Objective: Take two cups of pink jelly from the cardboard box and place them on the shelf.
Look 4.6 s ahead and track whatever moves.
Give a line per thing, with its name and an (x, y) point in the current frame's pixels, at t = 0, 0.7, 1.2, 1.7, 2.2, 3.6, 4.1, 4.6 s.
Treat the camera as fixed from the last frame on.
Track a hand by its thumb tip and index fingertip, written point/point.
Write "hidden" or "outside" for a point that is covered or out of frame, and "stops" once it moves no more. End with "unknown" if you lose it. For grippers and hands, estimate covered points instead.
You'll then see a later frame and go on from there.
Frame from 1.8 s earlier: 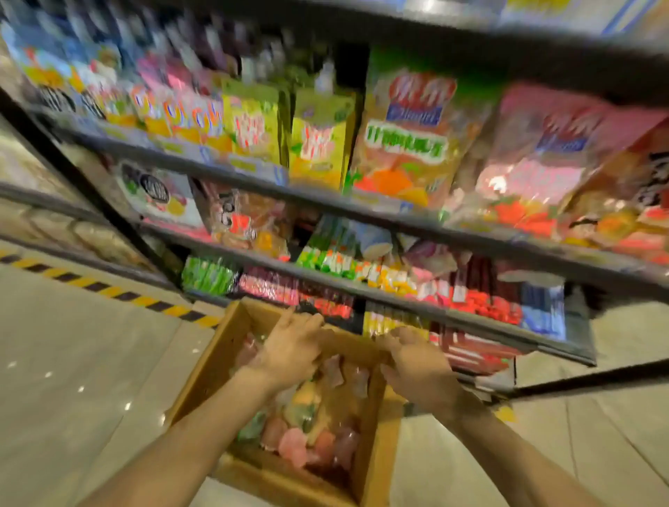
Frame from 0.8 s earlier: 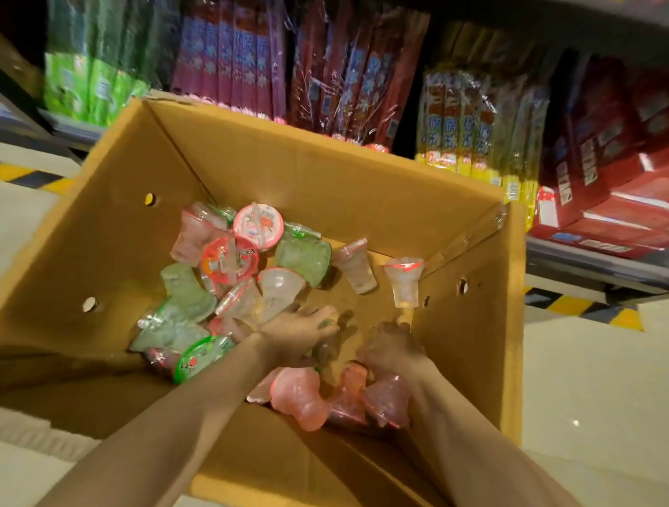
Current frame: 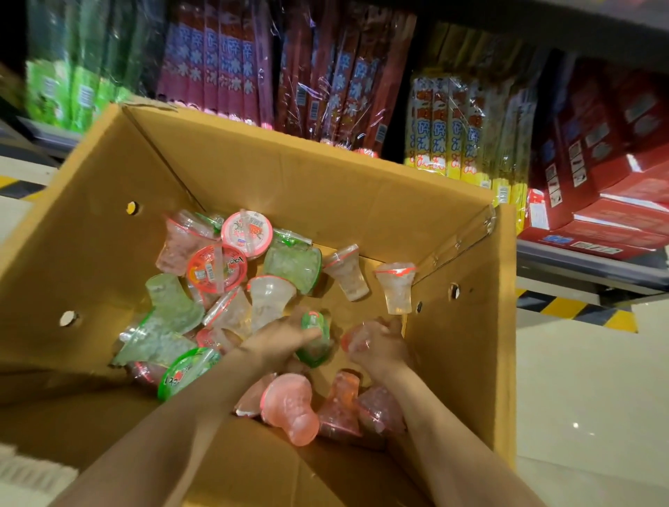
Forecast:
pink jelly cup with red lid: (359, 340) (469, 114) hidden hidden hidden hidden hidden hidden
left hand: (318, 347)/(320, 313) (338, 223)/(286, 117) unknown
right hand: (355, 344)/(365, 326) (417, 155)/(469, 81) unknown

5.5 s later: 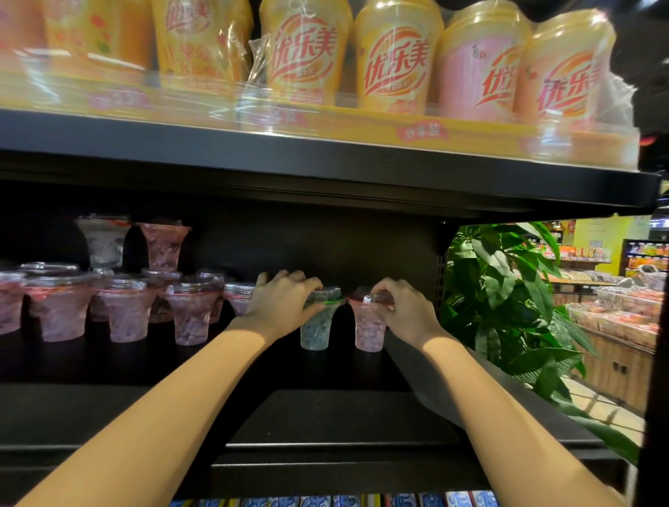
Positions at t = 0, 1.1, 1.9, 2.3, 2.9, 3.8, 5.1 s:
green jelly cup: (319, 319) (314, 319) (305, 317) stops
left hand: (325, 305)/(322, 284) (313, 307)/(315, 279) outside unknown
right hand: (373, 302)/(371, 292) (375, 310)/(374, 284) outside unknown

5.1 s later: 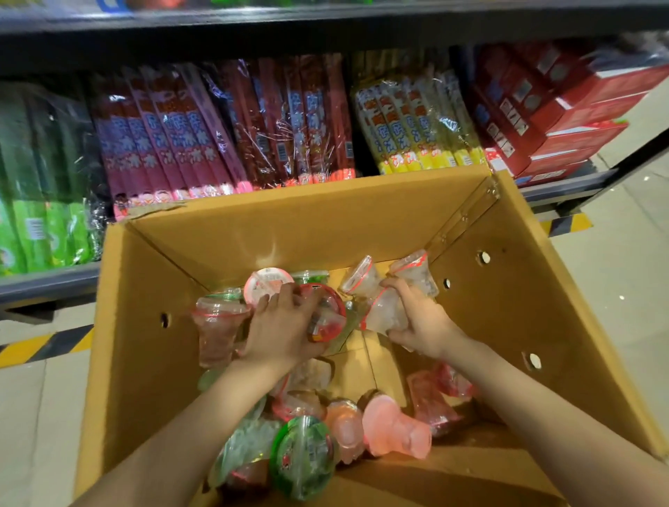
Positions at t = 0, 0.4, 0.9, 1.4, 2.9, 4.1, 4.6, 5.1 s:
pink jelly cup with red lid: (322, 315) (333, 297) (324, 298) (319, 283) hidden hidden hidden hidden
pale jelly cup with red-rimmed white lid: (384, 312) (378, 289) (379, 305) (377, 285) hidden hidden hidden hidden
left hand: (329, 340)/(321, 287) (348, 320)/(328, 284) (339, 318)/(321, 287) (341, 299)/(316, 272) unknown
right hand: (388, 332)/(380, 282) (381, 307)/(391, 283) (366, 327)/(384, 285) (361, 304)/(383, 267) unknown

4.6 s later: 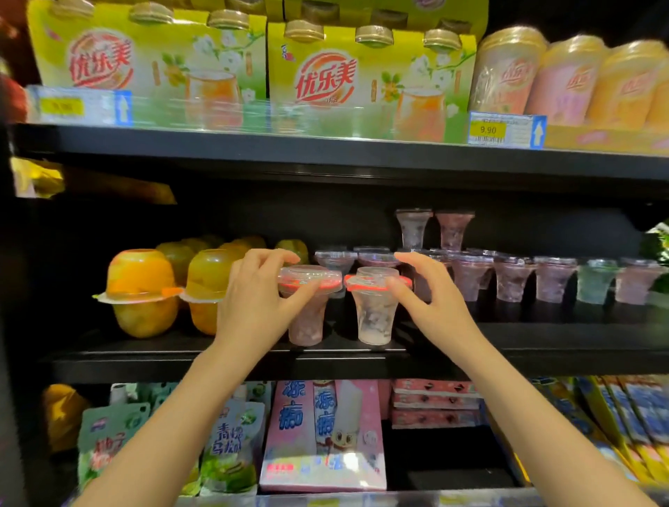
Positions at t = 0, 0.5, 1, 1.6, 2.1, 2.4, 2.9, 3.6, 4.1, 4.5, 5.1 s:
pink jelly cup with red lid: (307, 304) (301, 301) (293, 291) (296, 287) (287, 276) (287, 276) hidden hidden hidden hidden hidden
pale jelly cup with red-rimmed white lid: (376, 305) (361, 300) (340, 286) (338, 284) (344, 284) (344, 284) hidden hidden hidden hidden hidden
left hand: (315, 280)/(295, 249) (323, 265)/(308, 251) (299, 262)/(297, 245) (305, 259)/(296, 245) (332, 298)/(333, 271) (390, 406)/(388, 380) outside outside outside outside outside
right hand: (386, 282)/(390, 254) (359, 275)/(361, 268) (338, 266)/(344, 260) (337, 265)/(344, 260) (381, 300)/(389, 281) (450, 403)/(448, 370) outside outside outside outside outside

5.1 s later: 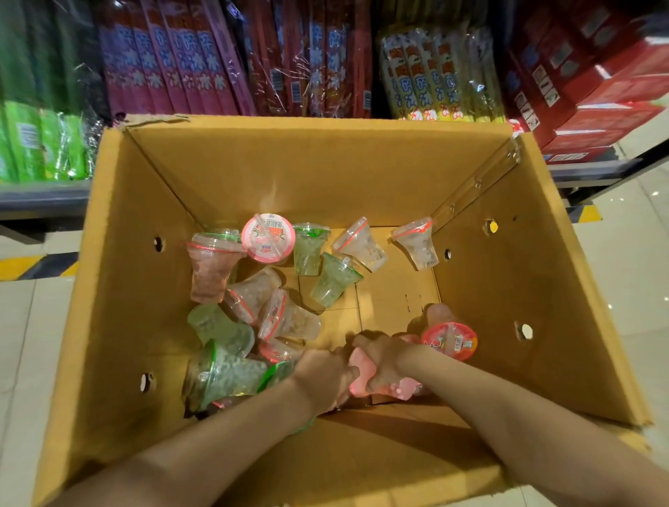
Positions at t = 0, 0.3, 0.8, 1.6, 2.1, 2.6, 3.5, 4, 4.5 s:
pink jelly cup with red-orange lid: (343, 385) (345, 361) (334, 325) (358, 325) (352, 327) (343, 333) (277, 220) hidden hidden
bright pink jelly cup with pink-rimmed lid: (380, 376) (379, 334) (388, 319) (385, 313) (384, 307) (384, 309) (382, 202) hidden hidden
left hand: (341, 376)/(351, 358) (329, 371)/(344, 343) (294, 345)/(307, 320) (364, 332)/(364, 297) (368, 339)/(366, 310) (359, 350)/(360, 319) (314, 258)/(268, 207) unknown
right hand: (368, 387)/(350, 341) (380, 350)/(358, 307) (402, 322)/(376, 300) (393, 336)/(381, 299) (389, 333)/(380, 306) (390, 333)/(377, 306) (375, 234)/(400, 184) unknown

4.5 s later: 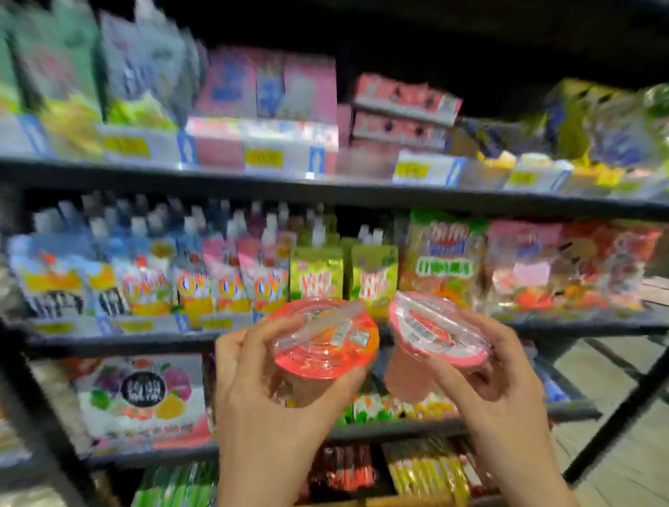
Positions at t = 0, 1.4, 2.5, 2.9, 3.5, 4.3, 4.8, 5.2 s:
pink jelly cup with red-orange lid: (322, 345) outside outside outside outside outside outside hidden
bright pink jelly cup with pink-rimmed lid: (431, 341) outside outside outside outside outside outside hidden
left hand: (367, 398)/(310, 326) outside outside outside outside outside (501, 86)/(488, 67) (435, 373)/(437, 343)
right hand: (416, 378)/(454, 321) outside outside outside outside outside (555, 126)/(550, 99) (520, 384)/(506, 343)

